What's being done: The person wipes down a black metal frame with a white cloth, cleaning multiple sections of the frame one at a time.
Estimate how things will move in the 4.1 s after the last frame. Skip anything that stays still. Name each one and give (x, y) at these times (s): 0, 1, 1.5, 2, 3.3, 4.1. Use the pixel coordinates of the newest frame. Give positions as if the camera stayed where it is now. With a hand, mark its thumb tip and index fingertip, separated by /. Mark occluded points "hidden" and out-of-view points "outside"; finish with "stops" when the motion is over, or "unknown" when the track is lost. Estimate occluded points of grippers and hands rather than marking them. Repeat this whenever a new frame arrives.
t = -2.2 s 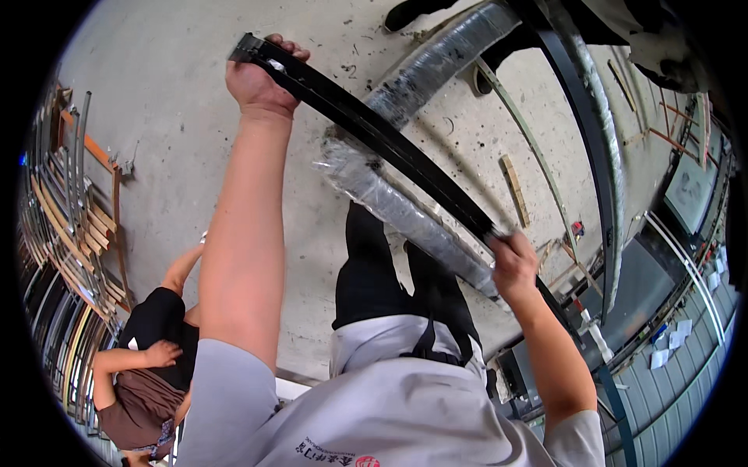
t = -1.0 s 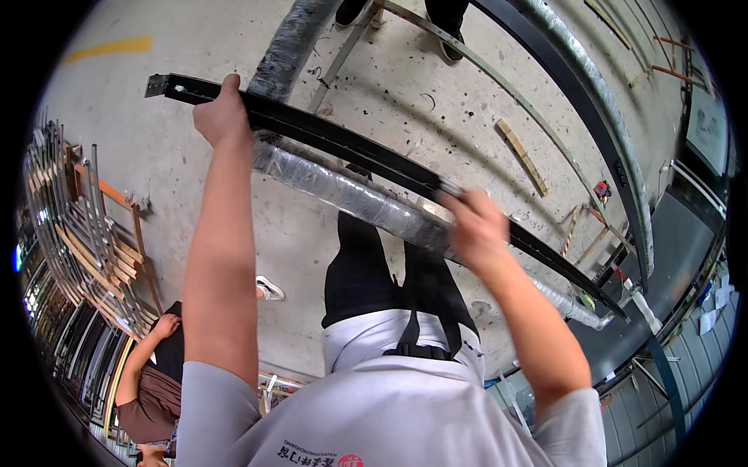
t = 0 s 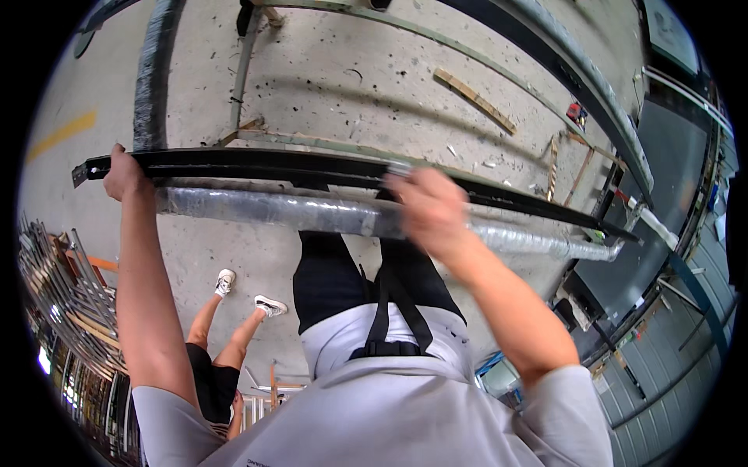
long black metal frame bar: (427, 179) (456, 188) (456, 187) (459, 186) (448, 182) (392, 175)
small white cloth: (397, 173) (544, 202) (535, 206) (530, 204) (359, 155) (451, 182)
right hand: (408, 198)/(398, 186) (535, 210)/(531, 206) (522, 209)/(520, 204) (528, 204)/(527, 202) (370, 186)/(369, 182) (451, 198)/(443, 186)

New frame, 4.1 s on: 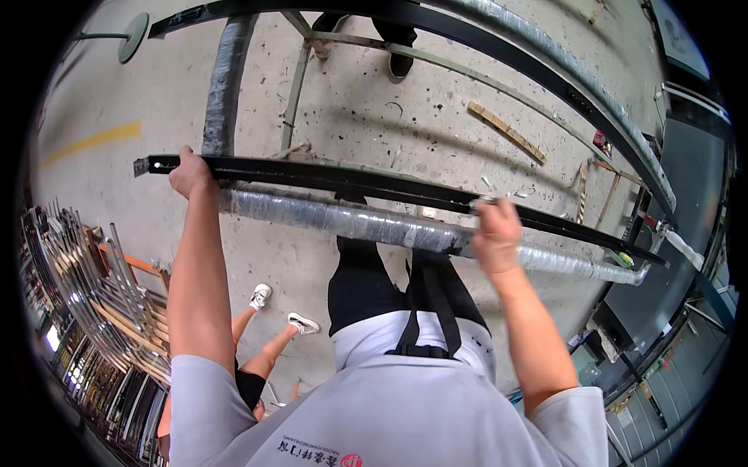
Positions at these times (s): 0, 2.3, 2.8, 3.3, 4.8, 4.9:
long black metal frame bar: (432, 195) (511, 215) (525, 217) (512, 212) (480, 193) (479, 192)
small white cloth: (483, 203) hidden (600, 239) (600, 238) (547, 217) (530, 215)
left hand: (187, 146)/(193, 163) (406, 152)/(389, 158) (413, 160)/(404, 153) (478, 187)/(470, 190) (426, 168)/(419, 171) (428, 166)/(421, 171)
right hand: (483, 218)/(476, 206) (521, 222)/(522, 221) (601, 245)/(602, 241) (599, 240)/(599, 241) (564, 229)/(561, 228) (536, 220)/(532, 218)

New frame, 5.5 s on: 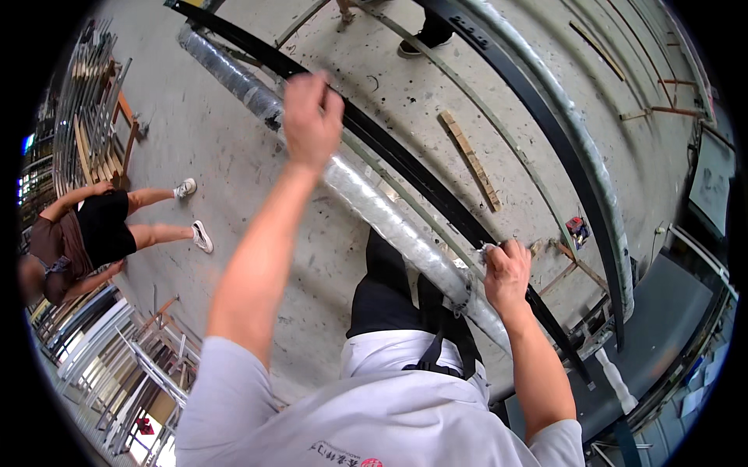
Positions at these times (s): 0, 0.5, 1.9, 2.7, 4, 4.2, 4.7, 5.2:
long black metal frame bar: (403, 163) (442, 196) stops
small white cloth: (487, 251) (493, 282) (525, 320) (516, 328) (515, 334) (516, 343) (518, 351) (516, 339)
left hand: (334, 96)/(332, 82) (486, 291)/(490, 268) (510, 325)/(512, 310) (500, 322)/(511, 315) (515, 332)/(519, 318) (510, 329)/(518, 322) (512, 361)/(522, 336) (506, 354)/(513, 336)
right hand: (491, 257)/(491, 254) (504, 281)/(502, 280) (534, 326)/(530, 329) (537, 326)/(536, 323) (520, 336)/(524, 321) (529, 350)/(535, 331) (531, 349)/(538, 335) (529, 336)/(533, 328)

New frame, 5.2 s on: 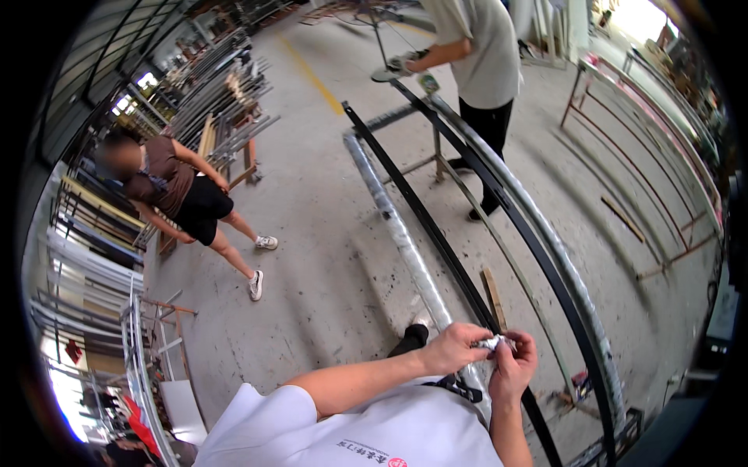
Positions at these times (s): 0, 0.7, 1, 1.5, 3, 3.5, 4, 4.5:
small white cloth: (494, 343) (491, 329) (486, 332) (478, 326) (462, 336) (449, 324) (430, 321) (441, 333)
left hand: (487, 353)/(492, 343) (488, 341)/(490, 330) (487, 339)/(490, 327) (474, 332)/(477, 332) (460, 335)/(451, 347) (451, 335)/(443, 345) (428, 318)/(427, 331) (437, 326)/(435, 332)
right hand: (503, 341)/(506, 335) (493, 333)/(491, 326) (490, 333)/(486, 335) (481, 333)/(490, 322) (456, 340)/(457, 337) (453, 323)/(452, 326) (461, 323)/(462, 329) (440, 347)/(443, 344)

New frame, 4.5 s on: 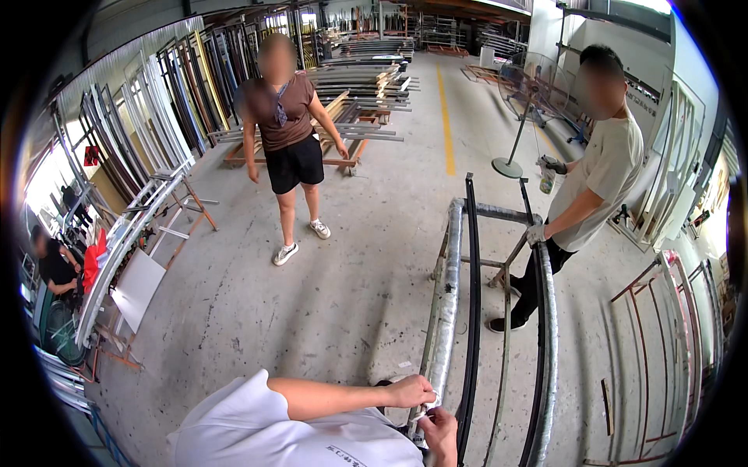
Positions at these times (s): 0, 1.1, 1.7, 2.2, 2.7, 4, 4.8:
small white cloth: (430, 404) (442, 412) (443, 405) (445, 398) (451, 410) (441, 416) (429, 424)
left hand: (433, 397)/(426, 401) (437, 412)/(425, 410) (441, 411)/(429, 409) (447, 399)/(442, 406) (448, 414)/(439, 414) (434, 419)/(431, 420) (420, 425)/(415, 423)
right hand: (421, 414)/(424, 413) (432, 412)/(432, 420) (439, 413)/(437, 414) (434, 410)/(442, 397) (443, 416)/(441, 415) (440, 420)/(443, 421) (423, 426)/(426, 425)

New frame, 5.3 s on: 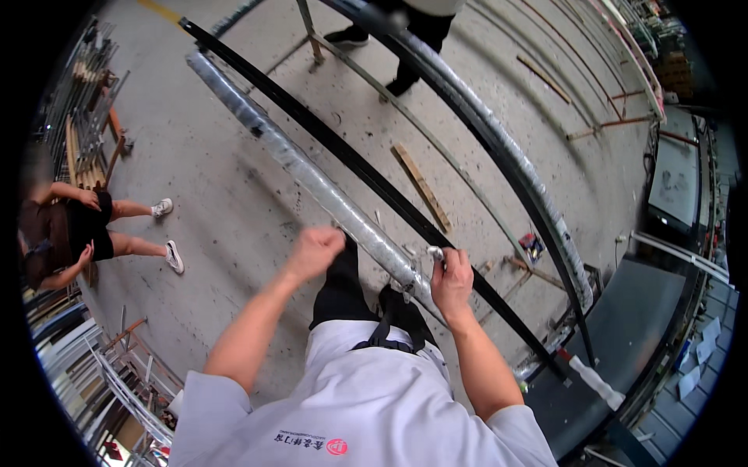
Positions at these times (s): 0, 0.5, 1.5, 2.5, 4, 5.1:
long black metal frame bar: (380, 187) (371, 199) (350, 194) (327, 168) (336, 201) (313, 173)
small white cloth: (436, 253) (432, 248) (408, 226) (364, 185) (393, 213) (362, 188)
left hand: (337, 237)/(333, 242) (287, 106)/(288, 94) (283, 102)/(284, 98) (267, 103)/(274, 89) stops
right hand: (438, 262)/(441, 253) (437, 258)/(436, 246) (411, 237)/(410, 229) (368, 187)/(361, 178) (399, 225)/(400, 219) (363, 199)/(364, 190)

